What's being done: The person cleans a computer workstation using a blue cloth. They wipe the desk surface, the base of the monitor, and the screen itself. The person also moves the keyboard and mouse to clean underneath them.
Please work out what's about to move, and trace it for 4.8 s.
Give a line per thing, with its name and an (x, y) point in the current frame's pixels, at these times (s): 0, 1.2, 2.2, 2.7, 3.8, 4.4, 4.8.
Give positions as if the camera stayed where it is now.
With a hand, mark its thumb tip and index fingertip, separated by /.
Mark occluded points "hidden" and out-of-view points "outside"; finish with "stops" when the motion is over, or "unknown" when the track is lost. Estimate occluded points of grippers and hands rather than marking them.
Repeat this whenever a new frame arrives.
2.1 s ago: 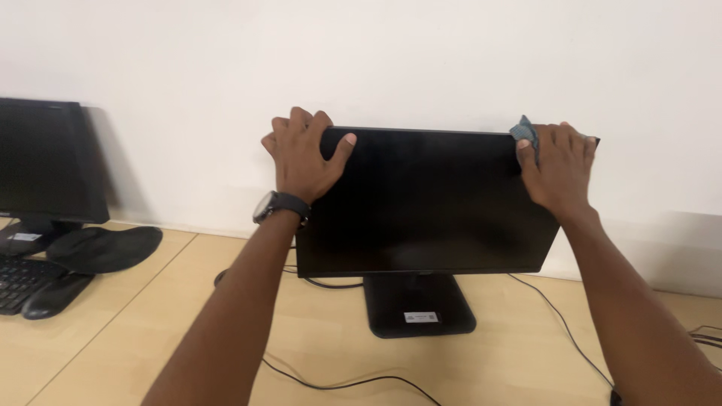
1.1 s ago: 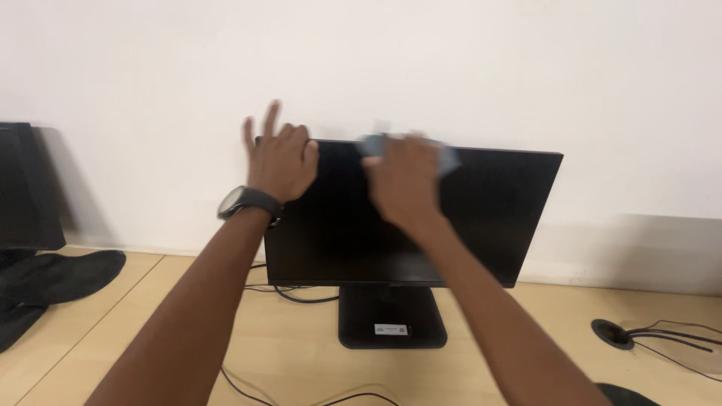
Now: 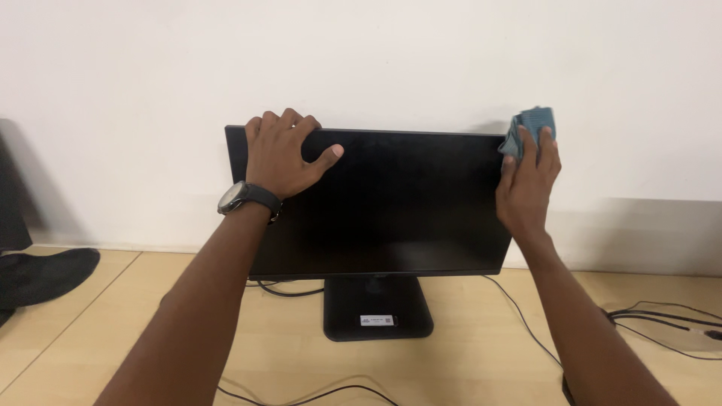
blue cloth: (529, 132) (501, 238) (495, 255) (514, 219) (495, 254) (351, 269) (497, 257)
left hand: (339, 152)/(313, 134) (342, 154)/(310, 132) (342, 157)/(309, 132) (341, 155)/(309, 131) (389, 173)/(355, 121) (403, 176)/(369, 124) (407, 178)/(370, 124)
right hand: (510, 159)/(526, 134) (503, 225)/(508, 229) (490, 254)/(514, 239) (530, 202)/(519, 203) (495, 255)/(519, 240) (347, 293)/(331, 271) (484, 250)/(512, 244)

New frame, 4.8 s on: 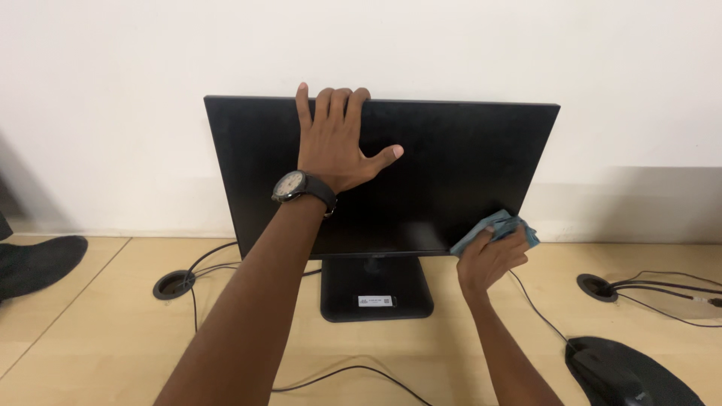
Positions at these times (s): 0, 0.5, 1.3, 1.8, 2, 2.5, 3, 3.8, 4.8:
blue cloth: (495, 233) (336, 242) (426, 181) (498, 187) (509, 172) (434, 137) (449, 142) (512, 142) (253, 122)
left hand: (401, 153)/(361, 95) (403, 155)/(362, 100) (401, 151)/(361, 99) (400, 149)/(360, 101) (402, 149)/(361, 101) (401, 148)/(361, 99) (398, 146)/(357, 98) (392, 143)/(369, 105) (409, 154)/(390, 97)
right hand: (482, 228)/(511, 220) (322, 274)/(306, 259) (390, 202)/(414, 168) (462, 173)/(504, 158) (473, 157)/(516, 143) (403, 157)/(427, 117) (410, 153)/(445, 117) (480, 138)/(531, 112) (234, 164)/(215, 101)

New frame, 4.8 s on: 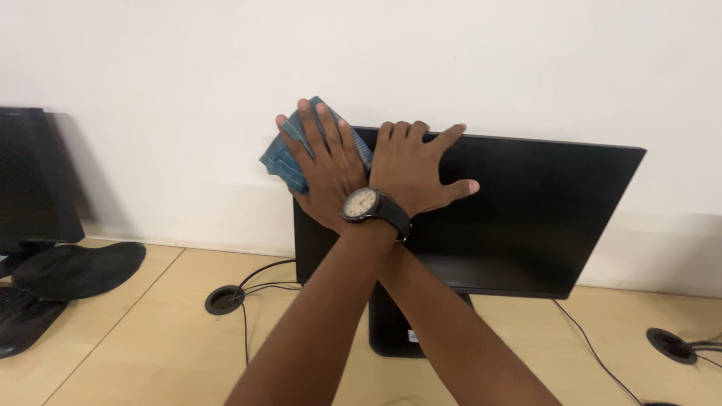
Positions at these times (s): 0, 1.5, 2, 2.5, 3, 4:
blue cloth: (314, 147) (503, 303) (463, 343) (446, 303) (441, 293) (409, 296)
left hand: (474, 187)/(455, 127) (454, 196)/(455, 126) (420, 333)/(417, 288) (391, 343)/(364, 297) (397, 346)/(366, 292) (359, 303)/(357, 286)
right hand: (290, 186)/(282, 125) (499, 325)/(466, 295) (442, 349)/(451, 317) (436, 304)/(444, 282) (439, 295)/(444, 291) (366, 289)/(382, 283)

